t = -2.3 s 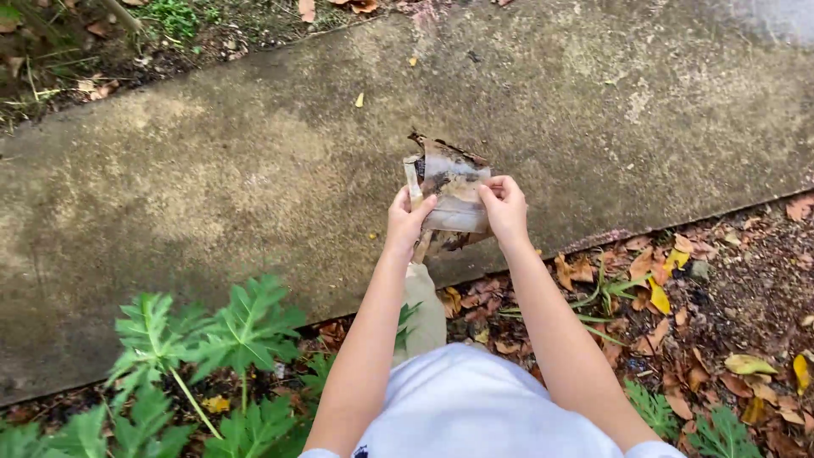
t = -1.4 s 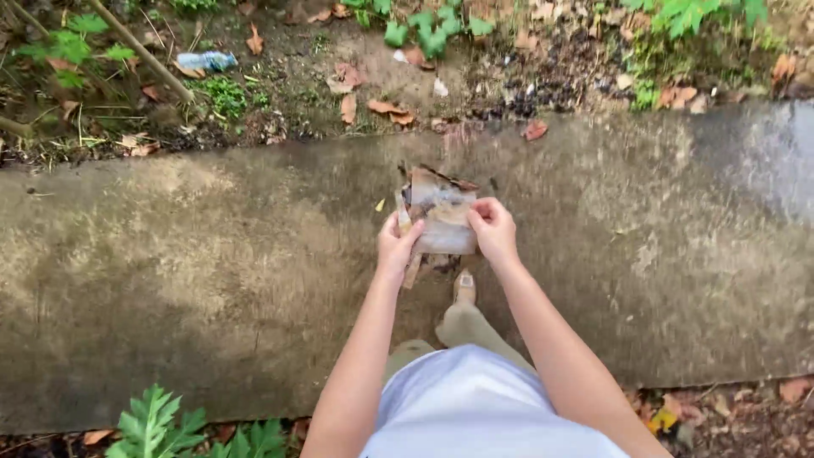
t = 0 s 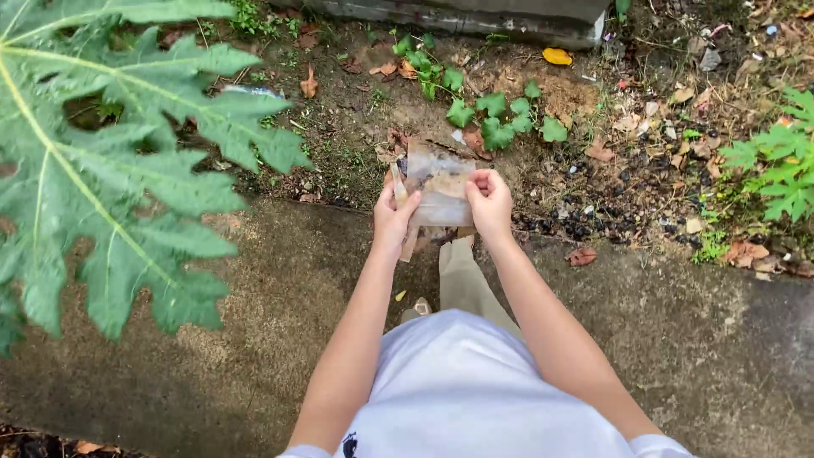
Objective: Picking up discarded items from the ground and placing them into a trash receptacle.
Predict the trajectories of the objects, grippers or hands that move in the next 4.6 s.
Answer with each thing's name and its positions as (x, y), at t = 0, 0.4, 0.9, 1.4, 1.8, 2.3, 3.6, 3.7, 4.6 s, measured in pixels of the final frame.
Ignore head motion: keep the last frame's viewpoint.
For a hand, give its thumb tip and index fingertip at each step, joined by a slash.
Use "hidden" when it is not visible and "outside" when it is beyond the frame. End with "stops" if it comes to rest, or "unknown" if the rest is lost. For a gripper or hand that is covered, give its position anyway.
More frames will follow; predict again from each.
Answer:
dirty translucent plastic wrapper scraps: (439, 191) (451, 128) (432, 80) (416, 18) outside outside outside outside outside
left hand: (419, 193)/(408, 177) (440, 109)/(427, 100) (418, 45)/(406, 37) outside outside outside outside outside outside
right hand: (468, 183)/(470, 179) (485, 96)/(487, 90) (461, 27)/(463, 24) outside outside outside outside outside outside

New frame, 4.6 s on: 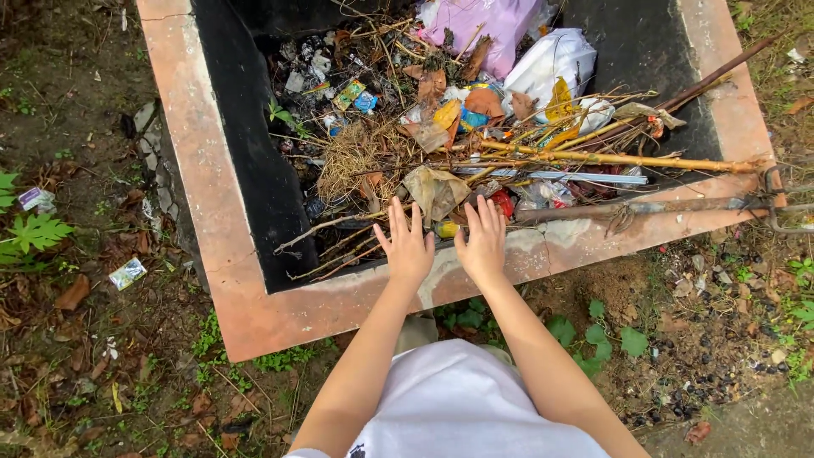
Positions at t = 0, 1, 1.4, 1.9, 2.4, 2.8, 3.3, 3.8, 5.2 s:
left hand: (430, 235)/(413, 202) (525, 262)/(521, 226) (585, 303)/(587, 269) (646, 369)/(656, 337) (694, 453)/(711, 425) outside outside outside outside
right hand: (461, 229)/(468, 204) (558, 274)/(573, 253) (618, 319)/(629, 304) (673, 387)/(688, 370) outside/(731, 455) outside outside outside outside

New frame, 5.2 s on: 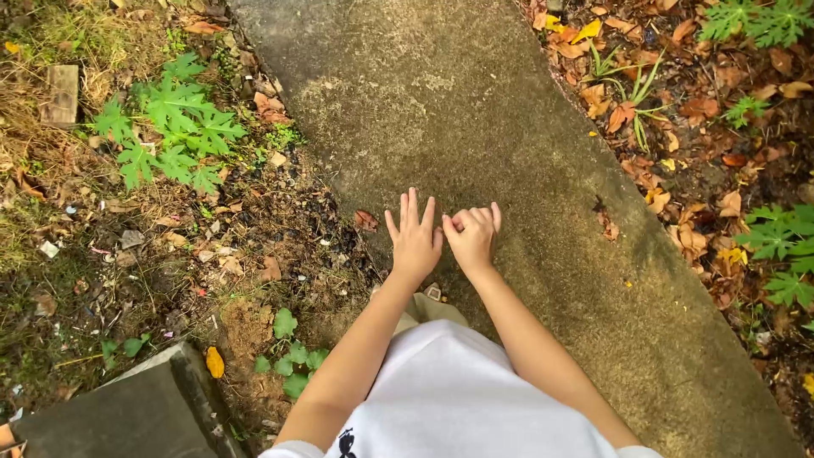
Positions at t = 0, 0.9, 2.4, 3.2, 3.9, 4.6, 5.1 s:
left hand: (437, 232)/(430, 197) (400, 114)/(395, 83) (395, 18)/outside (417, 5)/outside outside outside outside
right hand: (446, 217)/(455, 225) (404, 100)/(410, 99) (395, 12)/(399, 10) outside outside outside outside

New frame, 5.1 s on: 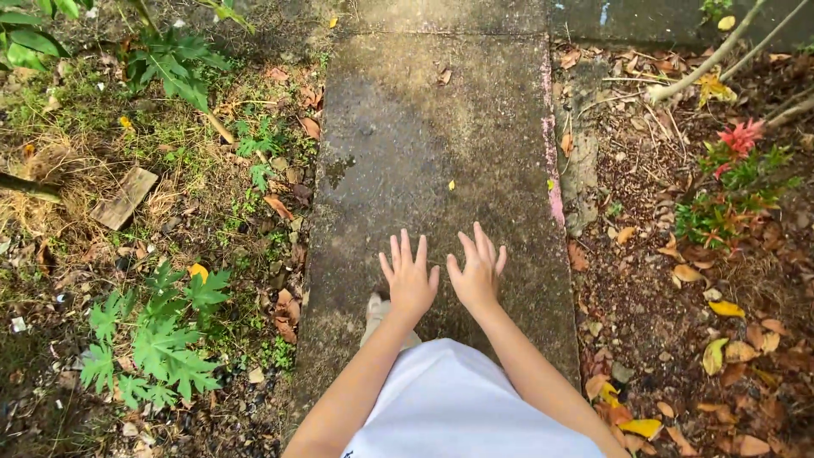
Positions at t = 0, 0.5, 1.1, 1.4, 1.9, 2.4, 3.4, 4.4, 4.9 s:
left hand: (437, 269)/(421, 237) (414, 142)/(405, 112) (432, 56)/(422, 31) outside outside outside outside outside outside
right hand: (449, 258)/(461, 234) (425, 143)/(437, 120) (444, 49)/(456, 29) outside outside outside outside outside outside

